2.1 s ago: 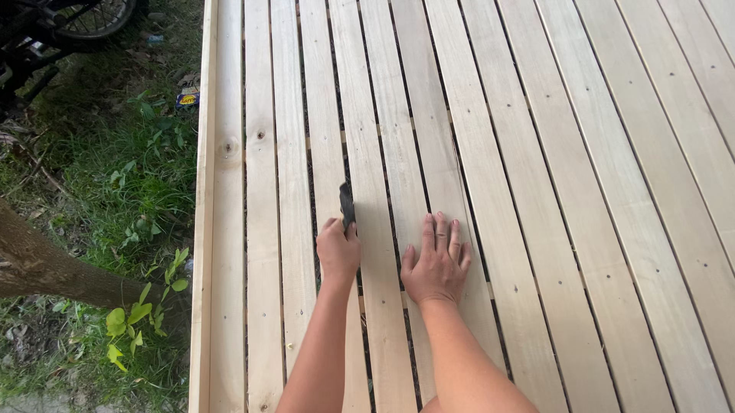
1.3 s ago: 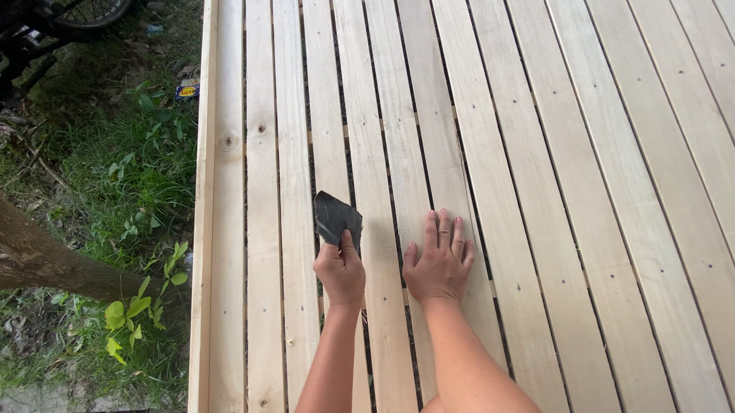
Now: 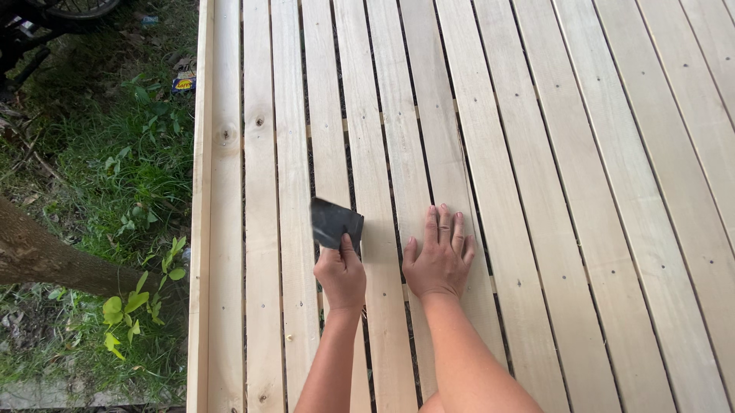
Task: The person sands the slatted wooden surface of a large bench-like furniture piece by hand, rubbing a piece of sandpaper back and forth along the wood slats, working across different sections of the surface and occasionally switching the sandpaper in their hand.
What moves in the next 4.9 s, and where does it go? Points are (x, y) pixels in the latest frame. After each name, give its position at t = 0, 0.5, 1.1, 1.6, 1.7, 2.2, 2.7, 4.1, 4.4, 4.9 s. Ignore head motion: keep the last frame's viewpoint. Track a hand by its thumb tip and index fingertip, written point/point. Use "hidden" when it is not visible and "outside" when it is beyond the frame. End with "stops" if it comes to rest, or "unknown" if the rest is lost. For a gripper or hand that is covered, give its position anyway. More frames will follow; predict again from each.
sandpaper sheet (black grit, tan back): (336, 225) (338, 231) (328, 246) (324, 258) (329, 266) (337, 286) (374, 254) (363, 170) (367, 246) (376, 187)
left hand: (343, 236)/(348, 236) (346, 237)/(352, 231) (334, 256)/(337, 250) (332, 268)/(333, 261) (341, 275)/(341, 267) (349, 291)/(350, 284) (380, 276)/(375, 239) (369, 193)/(368, 154) (370, 269)/(367, 233) (383, 210)/(380, 174)

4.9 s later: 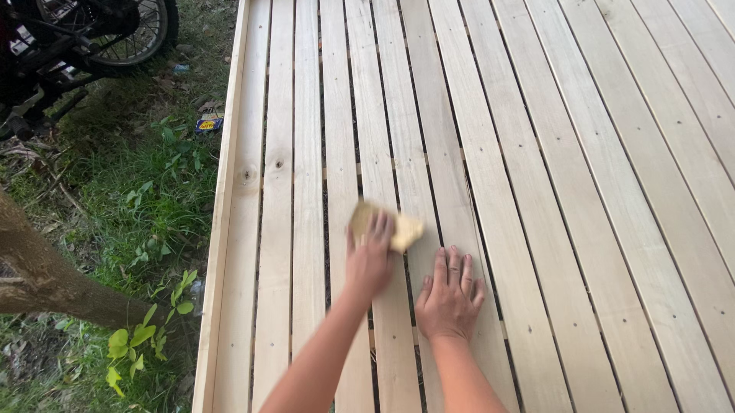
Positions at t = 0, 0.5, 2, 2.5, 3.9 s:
sandpaper sheet (black grit, tan back): (386, 226) (367, 203) (394, 275) (391, 295) (384, 195)
left hand: (392, 248)/(390, 213) (373, 224)/(371, 192) (400, 294)/(407, 265) (394, 327)/(403, 291) (390, 214)/(390, 187)

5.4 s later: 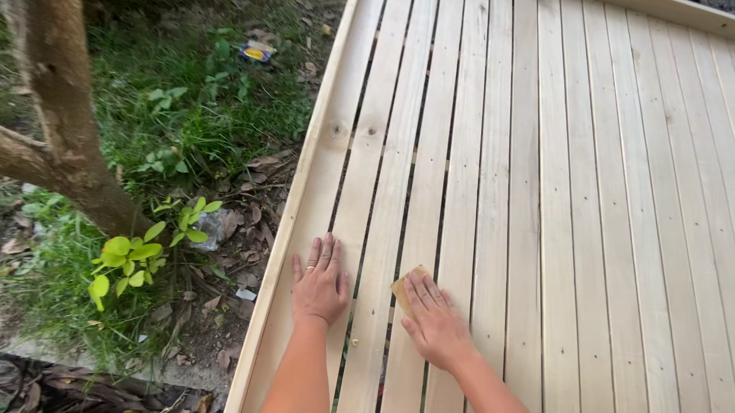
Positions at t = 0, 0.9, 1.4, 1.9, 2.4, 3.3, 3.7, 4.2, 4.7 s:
sandpaper sheet (black grit, tan back): (413, 291) (405, 308) (416, 179) (420, 211) (412, 233) (412, 226) (417, 190) (406, 290) (423, 159)
left hand: (343, 274)/(335, 241) (348, 285)/(340, 249) (347, 284)/(339, 248) (344, 287)/(336, 252) (342, 282)/(333, 246) (329, 283)/(333, 253) stops
right hand: (410, 315)/(418, 276) (377, 337)/(407, 293) (390, 194)/(419, 164) (389, 248)/(420, 217) (380, 273)/(409, 238) (380, 265)/(410, 232) (385, 223)/(416, 195) (379, 336)/(410, 299) (394, 192)/(424, 166)

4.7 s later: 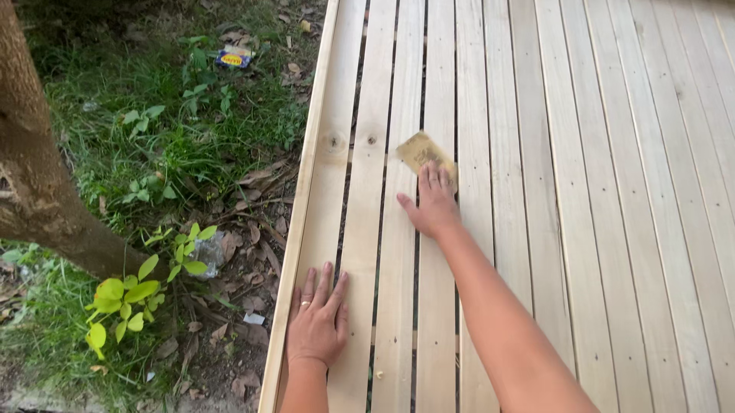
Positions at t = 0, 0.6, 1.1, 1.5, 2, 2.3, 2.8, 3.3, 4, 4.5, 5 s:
sandpaper sheet (black grit, tan back): (426, 159) (406, 172) (405, 323) (405, 142) (407, 320) (403, 168) (399, 312) (403, 146) (402, 152) (400, 343) (400, 157)
right hand: (399, 198)/(427, 166) (377, 210)/(402, 175) (383, 386)/(403, 330) (374, 177)/(401, 145) (385, 383)/(403, 328) (369, 205)/(396, 169) (383, 369)/(396, 320) (379, 175)/(397, 145) (379, 189)/(398, 155) (384, 412)/(397, 354) (376, 193)/(396, 160)

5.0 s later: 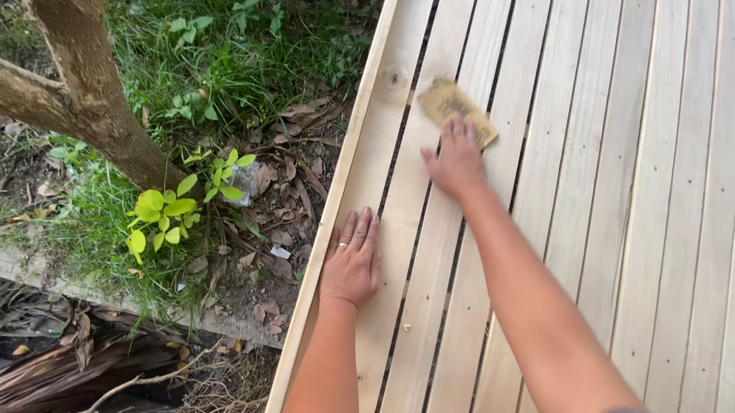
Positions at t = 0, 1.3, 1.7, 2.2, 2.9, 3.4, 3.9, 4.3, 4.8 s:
sandpaper sheet (black grit, tan back): (456, 112) (403, 268) (392, 267) (390, 122) (376, 218) (395, 138) (392, 89) (354, 273) (382, 116)
left hand: (376, 254)/(373, 216) (365, 244)/(365, 211) (394, 271)/(383, 236) (407, 134)/(395, 100) (387, 232)/(379, 198) (406, 152)/(399, 120) (404, 101)/(398, 69) (367, 287)/(360, 251) (394, 129)/(388, 98)
right hand: (423, 148)/(451, 115) (465, 253)/(484, 225) (459, 246)/(480, 217) (452, 243)/(476, 219) stops

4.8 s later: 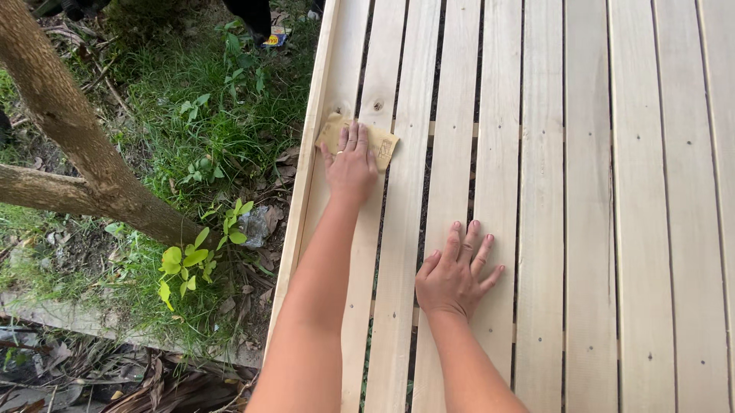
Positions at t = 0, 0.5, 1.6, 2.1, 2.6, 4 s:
sandpaper sheet (black grit, tan back): (357, 141) (358, 284) (362, 233) (354, 310) (354, 293) (352, 202)
left hand: (369, 152)/(359, 124) (366, 299)/(362, 264) (369, 253)/(368, 220) (388, 361)/(346, 287) (370, 354)/(340, 267) (343, 236)/(343, 219)
right hand: (438, 257)/(459, 223) (434, 255)/(456, 223) (436, 255)/(457, 222) (434, 255)/(457, 221) (435, 255)/(456, 222) (420, 265)/(437, 230)

